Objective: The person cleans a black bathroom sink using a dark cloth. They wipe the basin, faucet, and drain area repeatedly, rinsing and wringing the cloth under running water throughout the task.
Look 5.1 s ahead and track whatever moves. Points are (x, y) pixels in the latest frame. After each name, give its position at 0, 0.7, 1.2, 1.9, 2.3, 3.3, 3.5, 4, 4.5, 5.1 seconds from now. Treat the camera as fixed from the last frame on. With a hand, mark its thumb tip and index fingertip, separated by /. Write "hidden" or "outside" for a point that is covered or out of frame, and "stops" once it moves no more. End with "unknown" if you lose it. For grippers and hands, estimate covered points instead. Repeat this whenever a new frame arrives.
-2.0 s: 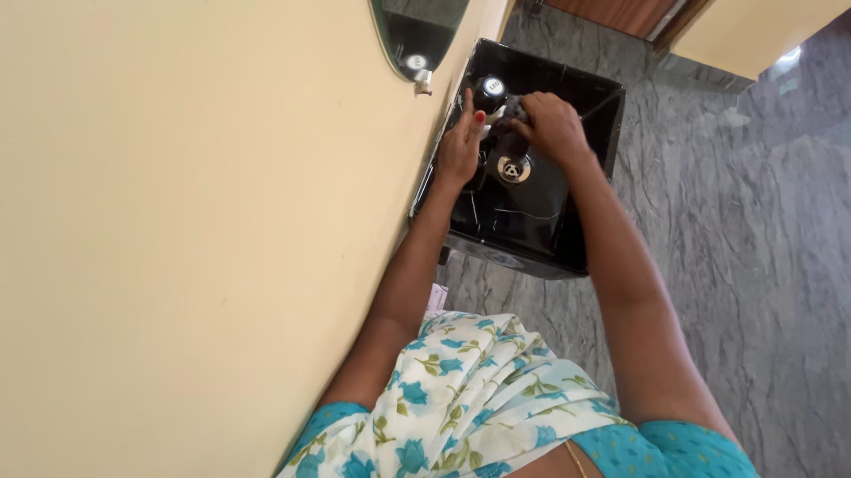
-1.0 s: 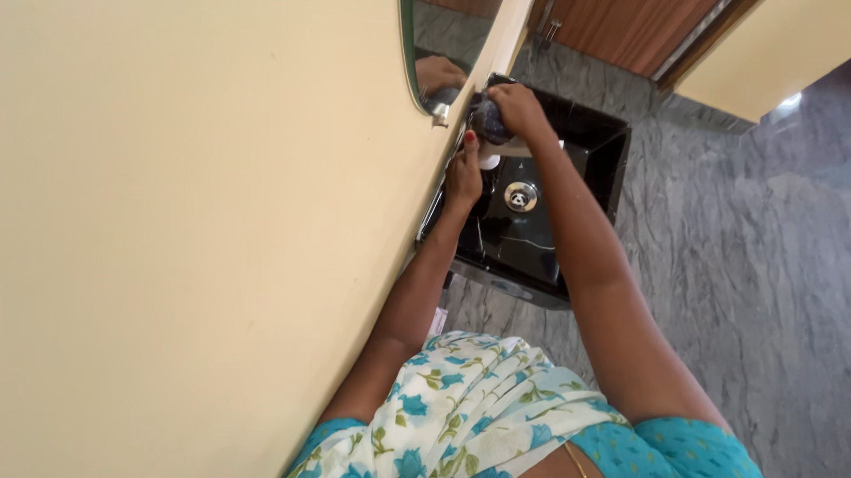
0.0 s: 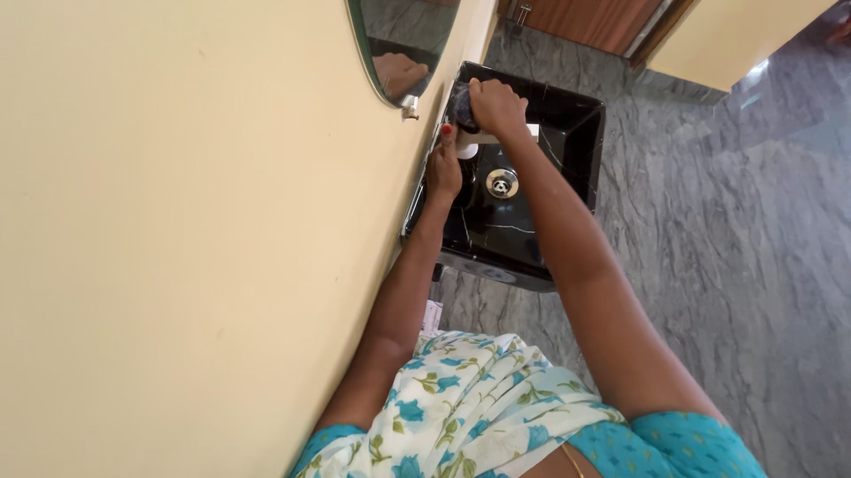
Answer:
dark cleaning cloth: (464, 106) (488, 155) (509, 132) (533, 171) (502, 164) (519, 168) (527, 171) (483, 164) stops
left hand: (446, 128)/(456, 123) (451, 128)/(457, 116) (458, 129)/(456, 115) (507, 160)/(509, 140) (500, 146)/(496, 142) (479, 151)/(479, 142) (461, 132)/(459, 118) (450, 142)/(458, 122) (453, 146)/(447, 123) (471, 176)/(453, 143)
right hand: (477, 76)/(482, 97) (490, 152)/(498, 122) (525, 140)/(523, 116) (551, 155)/(523, 128) (537, 152)/(535, 133) (553, 138)/(546, 141) (563, 137)/(553, 133) (441, 173)/(435, 146) (443, 206)/(446, 170) (479, 148)/(479, 135)

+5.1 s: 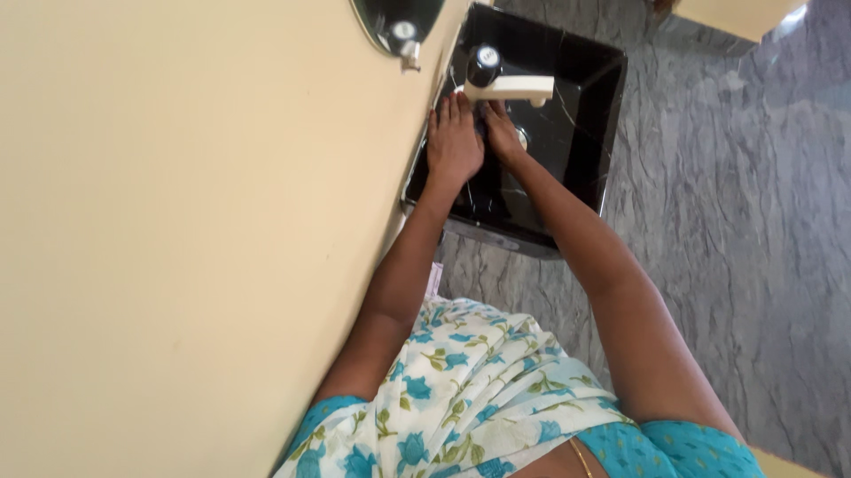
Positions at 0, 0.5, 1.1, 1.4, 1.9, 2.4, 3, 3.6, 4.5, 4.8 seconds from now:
dark cleaning cloth: (483, 119) (470, 45) (475, 98) (477, 119) (470, 141) (444, 182) (521, 231) (441, 195) (616, 229) (695, 162)
left hand: (475, 133)/(458, 94) (477, 143)/(464, 101) (476, 138)/(460, 95) (468, 147)/(454, 98) (467, 108)/(446, 104) (474, 106)/(452, 107) (470, 116)/(454, 110) (476, 122)/(456, 115) (562, 218)/(536, 207) (565, 222)/(538, 214)
right hand: (486, 102)/(487, 87) (458, 71)/(479, 21) (485, 77)/(482, 79) (486, 107)/(488, 110) (472, 152)/(481, 146) (435, 189)/(431, 166) (508, 215)/(507, 206) (427, 217)/(426, 203) (655, 231)/(647, 226) (688, 191)/(707, 163)

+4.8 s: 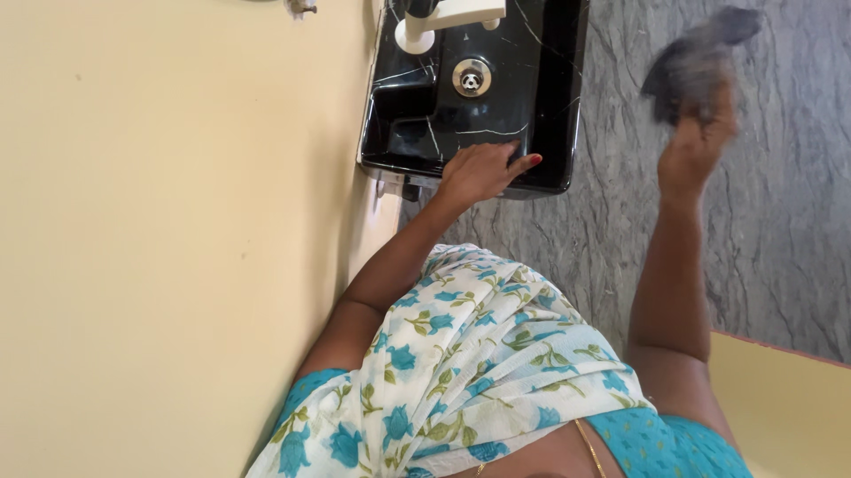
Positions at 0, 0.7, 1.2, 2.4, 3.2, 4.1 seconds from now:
dark cleaning cloth: (694, 64) (539, 110) (565, 1) (570, 55) (567, 31) outside
left hand: (541, 159)/(515, 150) (504, 143)/(506, 140) (541, 118)/(545, 70) (562, 97)/(560, 53) (570, 82)/(539, 62) (572, 107)/(534, 49)
right hand: (685, 102)/(708, 63) (534, 141)/(576, 84) (552, 18)/outside (549, 105)/(594, 51) (557, 41)/(587, 35) outside

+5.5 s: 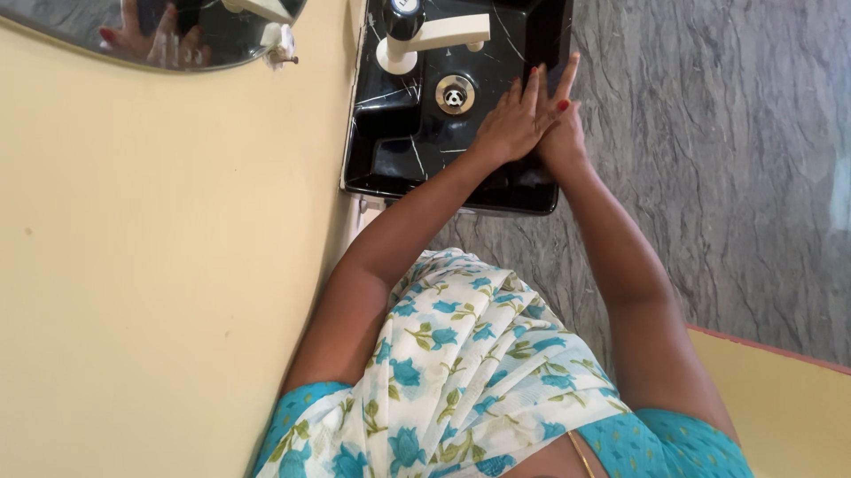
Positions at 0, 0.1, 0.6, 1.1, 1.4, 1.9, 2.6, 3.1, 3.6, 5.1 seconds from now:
dark cleaning cloth: (548, 74) (547, 79) (549, 46) (561, 28) (563, 47) (559, 84) (555, 112) (549, 53) (557, 28) (533, 164)
left hand: (567, 109)/(531, 67) (567, 110)/(530, 70) (576, 112)/(539, 63) (570, 122)/(531, 68) (572, 110)/(530, 57) (567, 109)/(523, 68) (569, 122)/(529, 85) (576, 127)/(537, 83) (567, 128)/(533, 79) (544, 131)/(502, 78)
right hand: (535, 115)/(517, 74) (537, 90)/(555, 32) (552, 17)/outside (554, 6)/outside (551, 29)/outside (551, 103)/(609, 47) (541, 140)/(591, 83) (544, 44)/(594, 7) (550, 1)/outside (509, 201)/(508, 187)

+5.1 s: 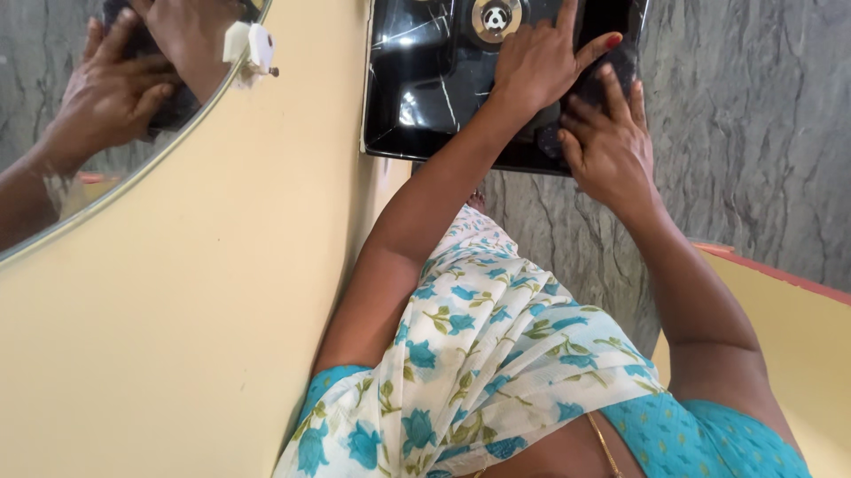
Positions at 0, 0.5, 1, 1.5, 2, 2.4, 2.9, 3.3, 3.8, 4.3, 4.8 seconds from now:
dark cleaning cloth: (596, 90) (562, 143) (481, 136) (546, 104) outside outside outside outside outside outside outside
left hand: (614, 46)/outside (587, 47)/(553, 6) (432, 36)/(417, 6) (462, 51)/(432, 9) (465, 73)/(445, 5) (460, 74)/outside (462, 76)/(438, 1) (463, 74)/(436, 1) (439, 52)/outside (449, 51)/outside (448, 51)/outside
right hand: (561, 136)/(562, 119) (511, 147)/(513, 143) (410, 145)/(408, 131) (534, 57)/(527, 57) outside outside outside (482, 41)/(465, 17) outside outside outside

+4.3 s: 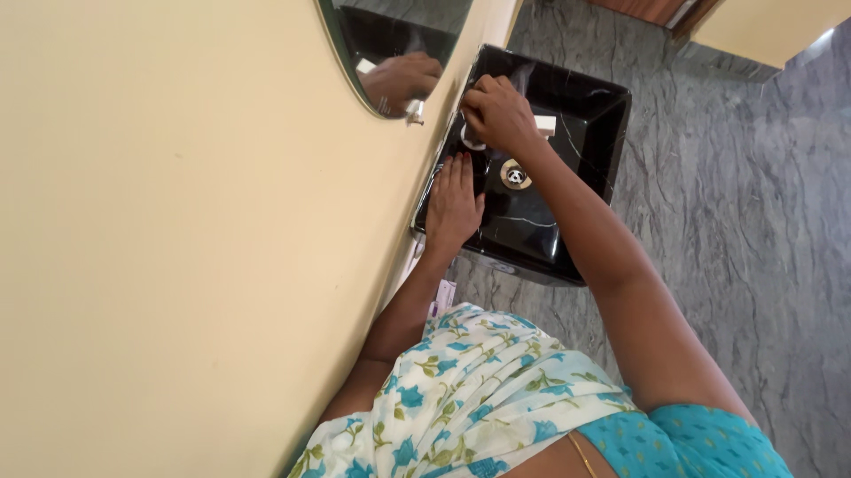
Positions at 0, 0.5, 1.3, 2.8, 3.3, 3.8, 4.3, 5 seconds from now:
dark cleaning cloth: (476, 130) (482, 105) (463, 114) (513, 132) (525, 138) (563, 134) (579, 116) (504, 120)
left hand: (483, 195)/(464, 156) (482, 194)/(464, 154) (468, 134)/(467, 124) (465, 98)/(475, 86) stops
right hand: (464, 108)/(465, 104) (497, 72)/(502, 61) (466, 87)/(473, 80) (494, 137)/(519, 128) (547, 103)/(535, 109) (546, 104)/(548, 122) (572, 102)/(560, 118) (512, 100)/(521, 120)

